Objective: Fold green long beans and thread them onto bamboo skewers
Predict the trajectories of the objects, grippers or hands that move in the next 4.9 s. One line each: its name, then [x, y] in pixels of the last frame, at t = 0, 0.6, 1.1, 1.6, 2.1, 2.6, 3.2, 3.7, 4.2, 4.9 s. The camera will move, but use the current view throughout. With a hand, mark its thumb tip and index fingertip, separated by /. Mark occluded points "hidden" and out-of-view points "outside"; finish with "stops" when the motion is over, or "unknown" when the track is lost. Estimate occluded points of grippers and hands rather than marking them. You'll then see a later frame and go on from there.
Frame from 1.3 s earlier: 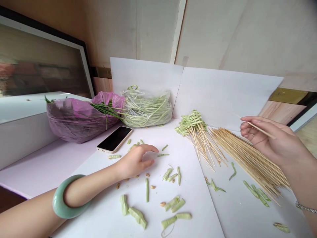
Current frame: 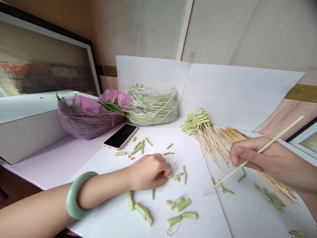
bamboo skewer: [255, 155] [234, 163] [228, 167] [226, 169] [221, 180] [228, 156] [227, 159] [222, 160] [213, 166] [214, 177]
folded green bean piece: [169, 175] [163, 152] [162, 150] [162, 153] [164, 165] [184, 152] [186, 168] [182, 158] [175, 158] [173, 159]
thick folded green bean piece: [144, 213] [144, 213] [144, 213] [144, 213] [144, 213] [144, 213] [149, 208] [161, 154] stops
left hand: [163, 180]/[164, 182] [168, 153]/[165, 153] [166, 151]/[163, 151] [166, 156]/[163, 153] [169, 169]/[165, 163] [164, 171]/[162, 171] [152, 224]/[149, 214] [165, 153]/[163, 158] [164, 151]/[163, 157] [163, 155]/[162, 161]
right hand: [230, 148]/[236, 168] [214, 156]/[203, 163] [207, 158]/[197, 162] [203, 158]/[193, 164] [192, 167]/[181, 176] [219, 144]/[207, 153] [218, 146]/[209, 165] [220, 146]/[206, 159] [212, 158]/[197, 165] [207, 170]/[194, 175]

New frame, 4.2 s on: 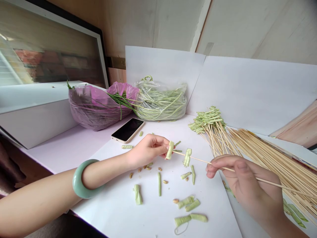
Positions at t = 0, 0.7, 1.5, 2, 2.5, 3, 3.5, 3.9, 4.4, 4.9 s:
bamboo skewer: [235, 171] [235, 183] [231, 189] [228, 193] [229, 195] [242, 188] [238, 191] [237, 192] [236, 193] [229, 189]
folded green bean piece: [187, 157] [185, 158] [182, 159] [182, 158] [191, 168] [202, 161] [197, 164] [196, 165] [197, 166] [205, 172]
thick folded green bean piece: [170, 150] [171, 150] [173, 151] [179, 156] [188, 166] [198, 158] [193, 161] [192, 162] [193, 164] [201, 168]
slender green bean piece: [143, 145] [143, 145] [143, 145] [143, 145] [143, 145] hidden hidden hidden [168, 143] [171, 145]
left hand: [176, 149]/[173, 155] [174, 152]/[172, 158] [177, 160]/[178, 153] [180, 162]/[186, 152] [180, 183]/[194, 161] [171, 140]/[172, 139] [151, 147]/[151, 142] [141, 145]/[145, 147] [166, 146]/[171, 143] [174, 145]/[175, 136]
right hand: [234, 161]/[215, 168] [226, 174]/[211, 178] [220, 181]/[204, 180] [212, 179]/[198, 178] [210, 179]/[197, 179] [223, 171]/[209, 173] [218, 173]/[205, 177] [217, 174]/[203, 178] [219, 177]/[204, 180] [238, 192]/[215, 183]

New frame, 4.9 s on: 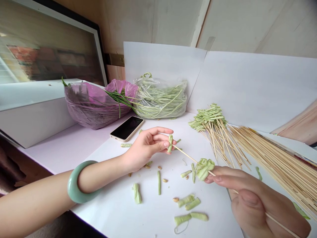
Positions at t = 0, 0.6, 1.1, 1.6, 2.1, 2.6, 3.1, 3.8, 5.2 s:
bamboo skewer: [230, 188] [226, 190] [222, 197] [234, 194] [236, 196] [233, 192] [226, 196] [233, 193] [235, 189]
folded green bean piece: [206, 171] [201, 174] [191, 175] [196, 168] [197, 169] [197, 166] [195, 171] [197, 169] [195, 166]
thick folded green bean piece: [201, 167] [197, 170] [187, 171] [192, 164] [193, 165] [192, 163] [191, 167] [192, 165] [191, 163]
slender green bean piece: [170, 143] [173, 150] [180, 166] [185, 161] [187, 162] [186, 158] [185, 162] stops
short green bean piece: [144, 139] [144, 139] [144, 139] [147, 136] [160, 131] [170, 141] [171, 144] [171, 149] [181, 158]
left hand: [173, 143]/[174, 134] [175, 152]/[175, 146] [181, 166]/[181, 157] [147, 139]/[150, 136] [157, 135]/[161, 133] [171, 149]/[172, 142] [172, 153]/[171, 146] [175, 156]/[173, 145] [166, 135]/[164, 143]
right hand: [241, 192]/[216, 182] [234, 192]/[210, 187] [216, 192]/[199, 186] [221, 180]/[204, 179] [222, 181]/[206, 181] [220, 180]/[205, 178] [218, 187]/[202, 184] [221, 181]/[205, 181] [219, 174]/[203, 176]

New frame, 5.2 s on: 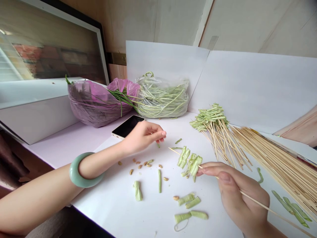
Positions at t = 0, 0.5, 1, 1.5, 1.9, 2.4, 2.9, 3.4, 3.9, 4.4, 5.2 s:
pale stubby green bean piece: hidden hidden [150, 132] [164, 141] [165, 143] [166, 143] [168, 144] [168, 141] [171, 141] [172, 142] [174, 148]
left hand: [167, 134]/[165, 142] [127, 142]/[132, 142] [154, 131]/[154, 133] [167, 136]/[166, 139] [170, 138]/[167, 140] [172, 140]/[168, 142] [172, 141]/[169, 143] [172, 148]/[170, 140] [172, 150]/[168, 142] [172, 150]/[170, 143] [175, 157]/[170, 149]

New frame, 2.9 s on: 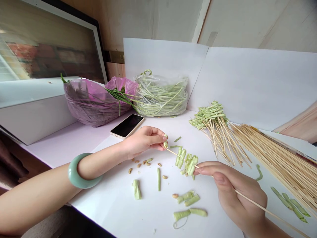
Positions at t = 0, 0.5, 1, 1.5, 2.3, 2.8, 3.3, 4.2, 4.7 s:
bamboo skewer: [234, 189] [235, 189] [238, 188] [237, 188] [234, 191] [230, 189] [239, 186] [243, 190] [238, 185]
pale stubby green bean piece: [165, 142] [166, 139] [168, 139] [169, 140] [170, 146] [173, 153] [178, 151] [178, 152] [179, 148]
thin green bean piece: [149, 135] [149, 135] [149, 135] [149, 135] [149, 135] [149, 135] [149, 135] [151, 135] [167, 143]
left hand: [171, 140]/[167, 141] [170, 146]/[169, 139] [171, 149]/[167, 140] [171, 148]/[169, 141] [174, 155]/[169, 147] [177, 164]/[173, 154] [145, 125]/[147, 125] [158, 139]/[160, 142] [173, 142]/[169, 142]
right hand: [214, 173]/[199, 174] [217, 173]/[201, 174] [220, 171]/[204, 173] [221, 172]/[205, 172] [216, 173]/[200, 175] [209, 171]/[196, 176] [219, 164]/[202, 171] [218, 167]/[202, 174] [220, 169]/[203, 171]

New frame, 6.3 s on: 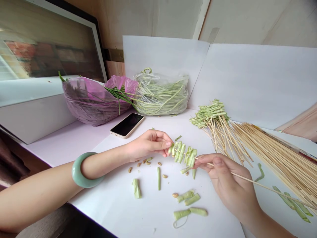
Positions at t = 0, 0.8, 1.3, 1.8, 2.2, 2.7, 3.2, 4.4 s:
bamboo skewer: [235, 175] [217, 144] [205, 136] [231, 129] [217, 142] [215, 152] [211, 151] [231, 125]
folded green bean piece: [192, 157] [183, 138] [175, 129] [190, 131] [202, 132] [199, 135] [197, 135] hidden
thick folded green bean piece: [188, 155] [180, 138] [172, 128] [188, 129] [200, 131] [197, 132] [195, 133] hidden
slender green bean piece: [182, 153] [174, 137] [167, 127] [184, 128] [197, 129] [195, 130] [194, 131] hidden
short green bean piece: [178, 151] [171, 136] [165, 126] [182, 127] [195, 127] [193, 128] [192, 129] hidden
pale stubby green bean piece: [175, 149] [168, 134] [162, 125] [179, 125] [193, 125] [191, 127] [190, 128] hidden
thin green bean piece: [171, 149] [164, 134] [160, 124] [178, 124] [190, 125] [189, 126] [189, 127] hidden
left hand: [176, 146]/[173, 148] [173, 138]/[166, 142] [165, 127]/[161, 132] [163, 122]/[163, 132] [165, 125]/[163, 135] [167, 127]/[165, 136] [168, 128]/[164, 137] [174, 135]/[167, 143]
right hand: [214, 157]/[199, 161] [228, 136]/[221, 139] [219, 144]/[217, 149] [239, 129]/[241, 139] [247, 129]/[246, 139] [291, 125]/[280, 130] [204, 150]/[209, 155] [229, 118]/[236, 114]

